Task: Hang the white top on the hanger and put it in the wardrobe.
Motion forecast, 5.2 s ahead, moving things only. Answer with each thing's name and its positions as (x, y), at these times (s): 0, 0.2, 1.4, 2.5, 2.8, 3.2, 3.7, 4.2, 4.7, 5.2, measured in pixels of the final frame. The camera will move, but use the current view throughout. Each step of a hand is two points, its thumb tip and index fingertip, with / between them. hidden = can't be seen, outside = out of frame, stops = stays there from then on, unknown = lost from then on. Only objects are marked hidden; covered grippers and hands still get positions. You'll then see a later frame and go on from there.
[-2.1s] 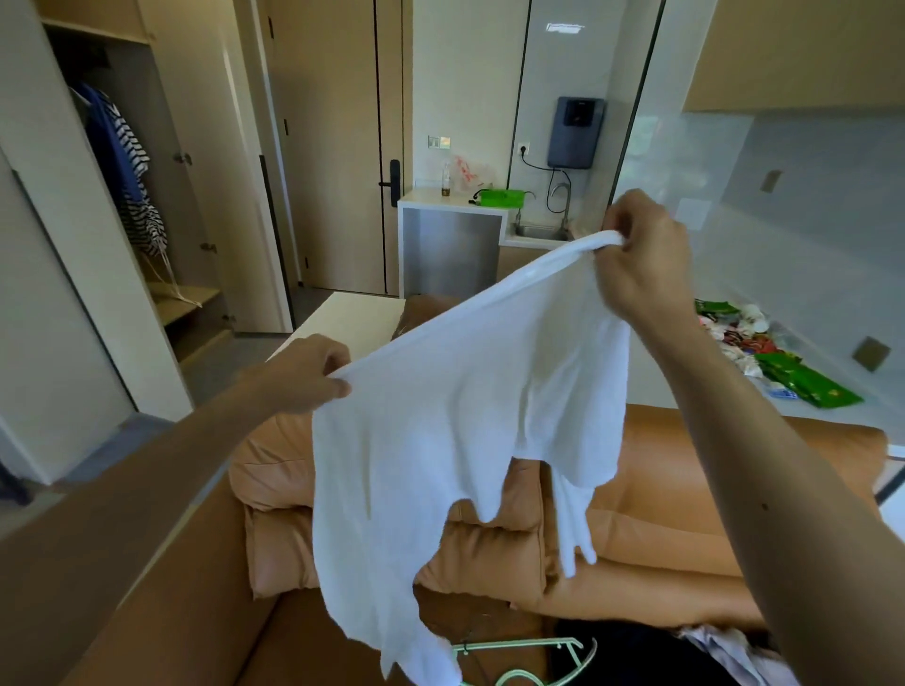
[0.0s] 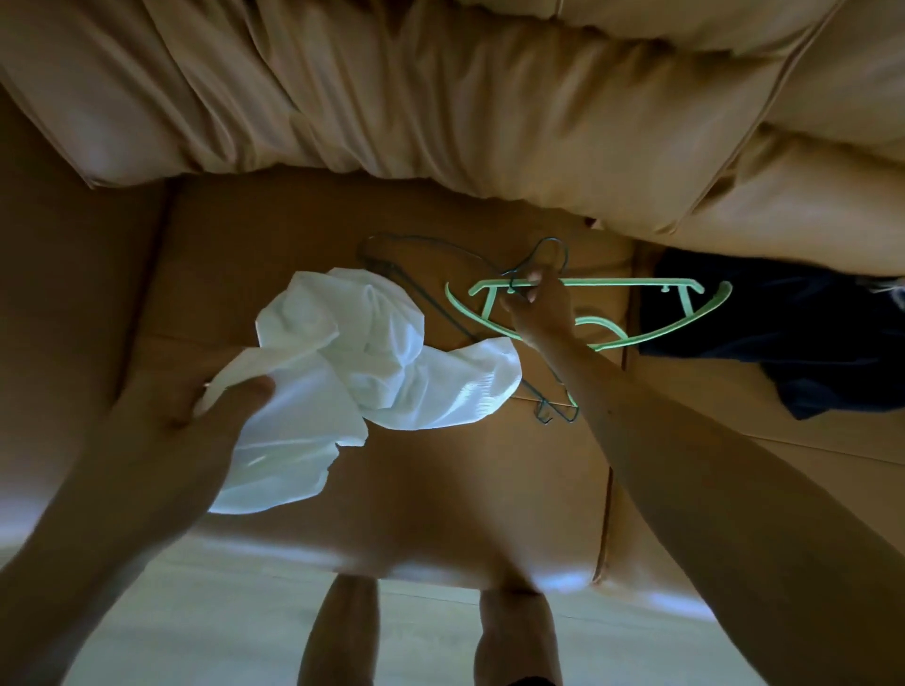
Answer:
right hand: (502, 294)/(521, 279) (494, 275)/(506, 280) unknown

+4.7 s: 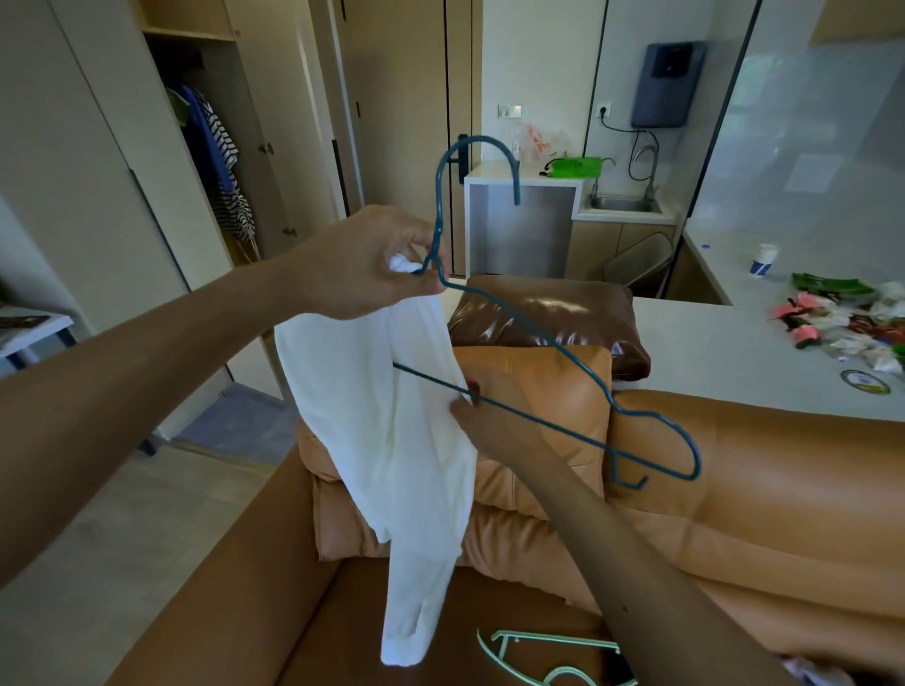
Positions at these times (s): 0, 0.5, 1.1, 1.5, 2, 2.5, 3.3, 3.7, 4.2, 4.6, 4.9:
white long-sleeved top: (389, 417) (415, 434) (472, 435) (465, 426) (475, 398) (496, 386) (554, 417) (569, 422) (554, 381) (562, 373) (551, 394)
dark teal wire hanger: (452, 325) (383, 336) (429, 360) (455, 351) (443, 310) (500, 261) (530, 269) (588, 269) (560, 291) (539, 286) (530, 297)
left hand: (451, 281)/(451, 279) (382, 290)/(325, 310) (424, 317)/(411, 353) (454, 309)/(435, 337) (421, 261)/(403, 303) (351, 263)/(349, 247) (414, 300)/(403, 323) (401, 333)/(405, 328) (450, 242)/(435, 273) (494, 262)/(468, 271) (487, 248)/(465, 284)
right hand: (460, 399)/(459, 411) (573, 349)/(571, 359) (593, 294)/(581, 309) (552, 293)/(545, 319) (563, 310)/(580, 339) (642, 272)/(638, 307) (693, 275)/(688, 306) (752, 284)/(753, 318) (695, 326)/(723, 367) (689, 296)/(696, 334) (700, 277)/(715, 322)

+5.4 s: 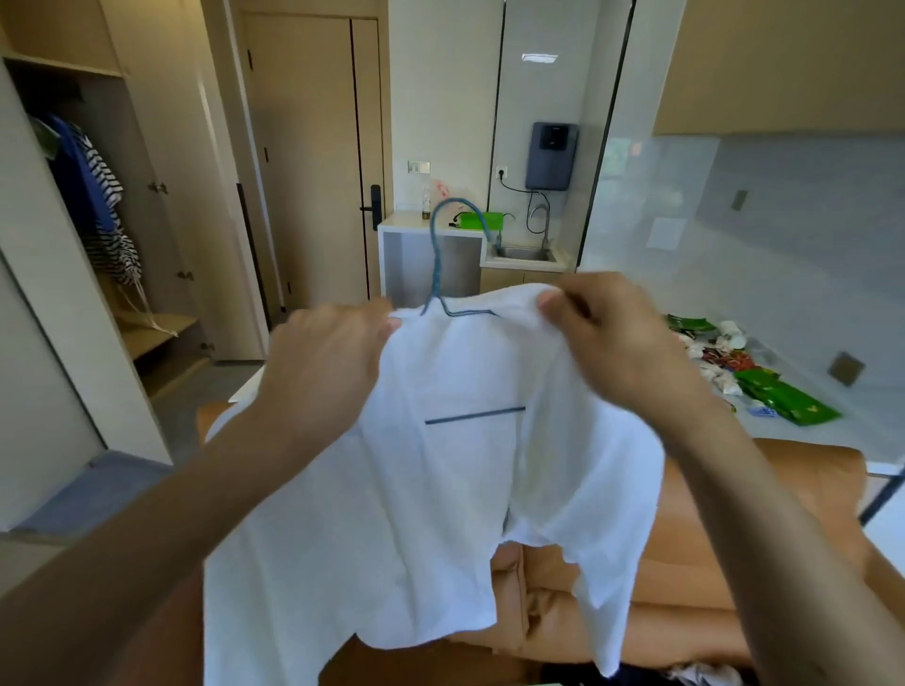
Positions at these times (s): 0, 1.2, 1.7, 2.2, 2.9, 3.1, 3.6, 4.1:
white long-sleeved top: (438, 467) (409, 434) (411, 442) (400, 471) (398, 433) (408, 432) (429, 445) (425, 424)
dark teal wire hanger: (445, 354) (423, 338) (410, 350) (424, 386) (394, 340) (403, 341) (433, 318) (427, 318)
left hand: (383, 318)/(376, 335) (345, 310)/(342, 316) (351, 303)/(339, 333) (375, 337)/(358, 362) (344, 315)/(339, 342) (353, 311)/(355, 335) (301, 318)/(302, 348) (320, 301)/(321, 328)
right hand: (548, 291)/(580, 330) (569, 337)/(578, 346) (537, 340)/(569, 352) (524, 321)/(527, 342) (519, 351)/(523, 321) (513, 336)/(534, 358) (550, 320)/(559, 348) (566, 339)/(591, 370)

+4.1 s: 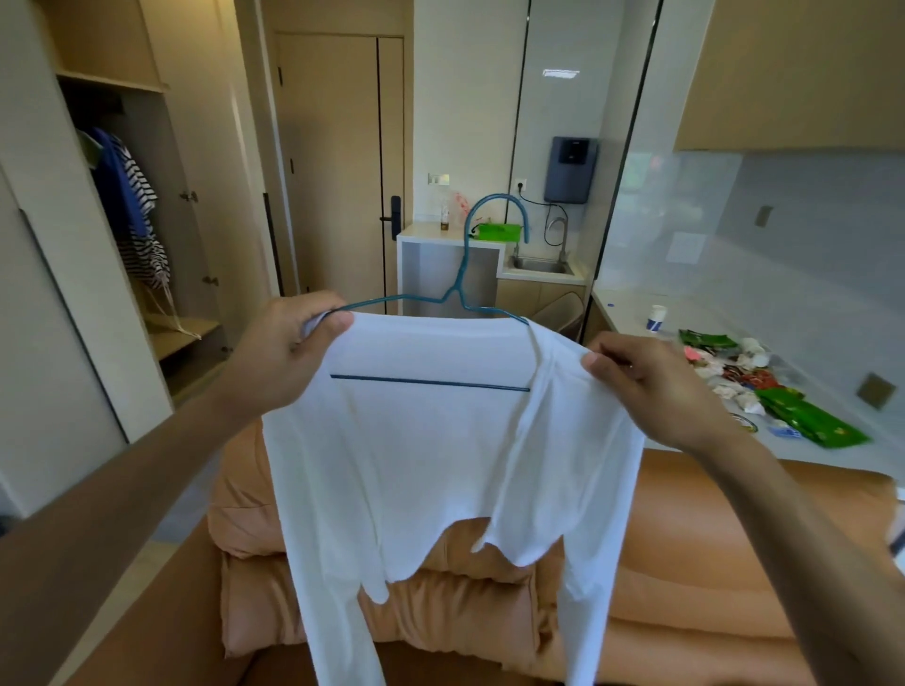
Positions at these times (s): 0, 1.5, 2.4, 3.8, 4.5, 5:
white long-sleeved top: (445, 431) (374, 548) outside outside outside outside
dark teal wire hanger: (450, 328) (351, 433) outside outside outside outside
left hand: (348, 309)/(347, 336) (358, 402)/(376, 395) outside outside outside outside
right hand: (586, 352)/(610, 384) (409, 365)/(409, 377) unknown

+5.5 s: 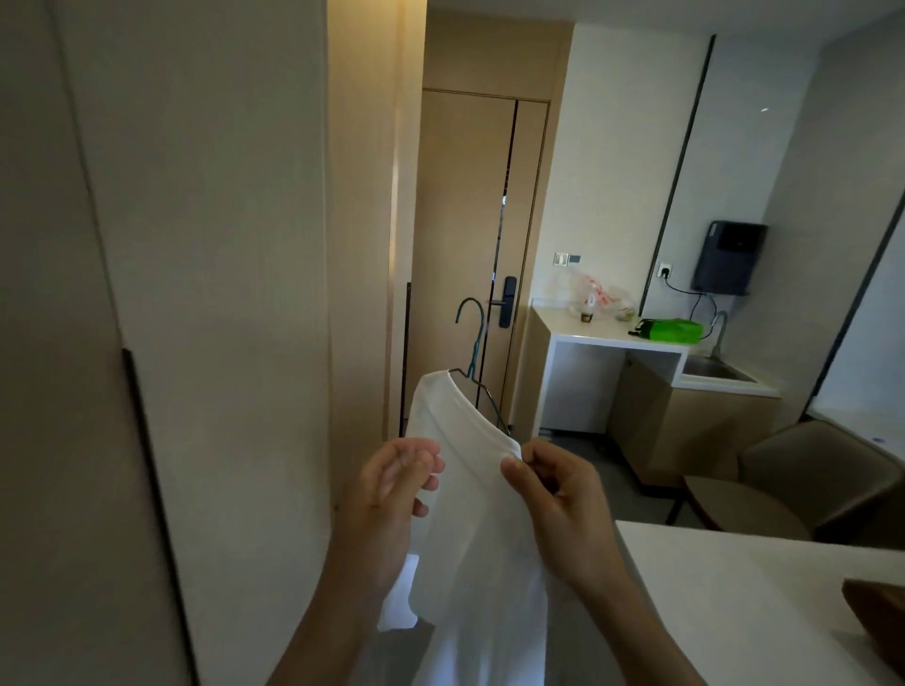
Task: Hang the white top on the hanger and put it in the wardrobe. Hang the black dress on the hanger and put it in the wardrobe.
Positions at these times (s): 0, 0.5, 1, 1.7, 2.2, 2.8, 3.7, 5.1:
white long-sleeved top: (474, 530) (441, 360) (398, 294) (273, 261) (186, 237) (173, 261) (176, 268) hidden
dark teal wire hanger: (474, 389) (432, 301) (385, 261) (251, 206) (160, 148) (132, 167) (131, 176) hidden
left hand: (434, 457)/(443, 457) (419, 340)/(425, 340) (363, 295)/(368, 293) (246, 235)/(250, 236) (194, 193)/(198, 195) (190, 201)/(192, 203) (191, 209)/(194, 211) (432, 301)/(423, 307)
right hand: (505, 457)/(512, 491) (452, 328)/(459, 350) (405, 278)/(409, 293) (265, 219)/(280, 230) (165, 152)/(169, 166) (130, 176)/(133, 183) (133, 192)/(139, 196) (409, 302)/(406, 309)

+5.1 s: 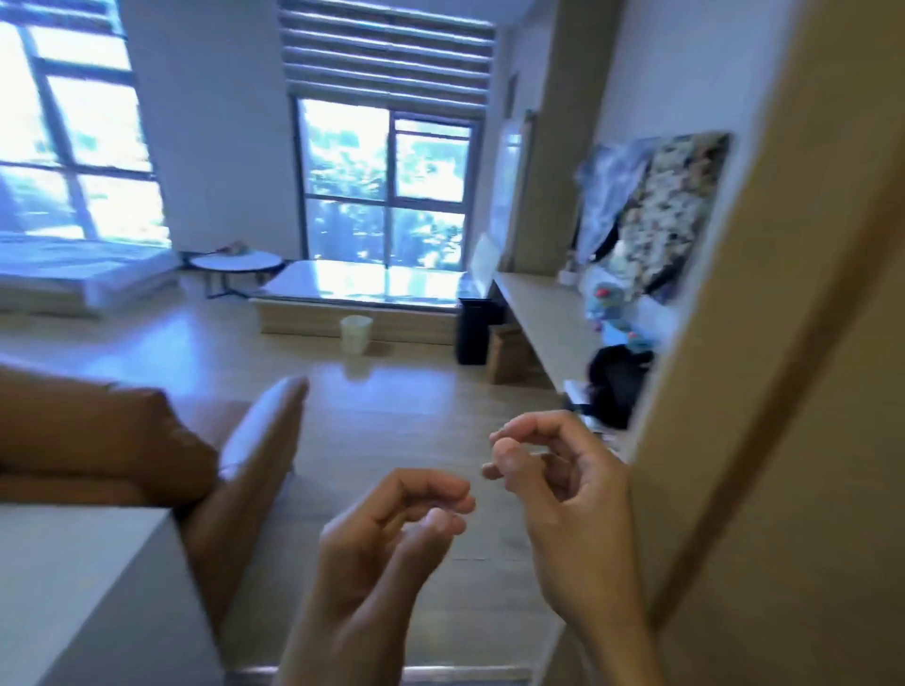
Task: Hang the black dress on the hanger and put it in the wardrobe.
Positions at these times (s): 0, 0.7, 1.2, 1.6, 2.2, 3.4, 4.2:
left hand: (444, 526)/(468, 492) (212, 398)/(221, 408) (272, 299)/(279, 304) (301, 266)/(307, 275) (321, 245)/(324, 249) (172, 233)/(173, 235) (35, 270)/(38, 277)
right hand: (506, 451)/(501, 441) (274, 390)/(276, 386) (311, 310)/(311, 308) (324, 284)/(324, 284) (336, 253)/(336, 253) (179, 244)/(175, 241) (42, 285)/(35, 284)

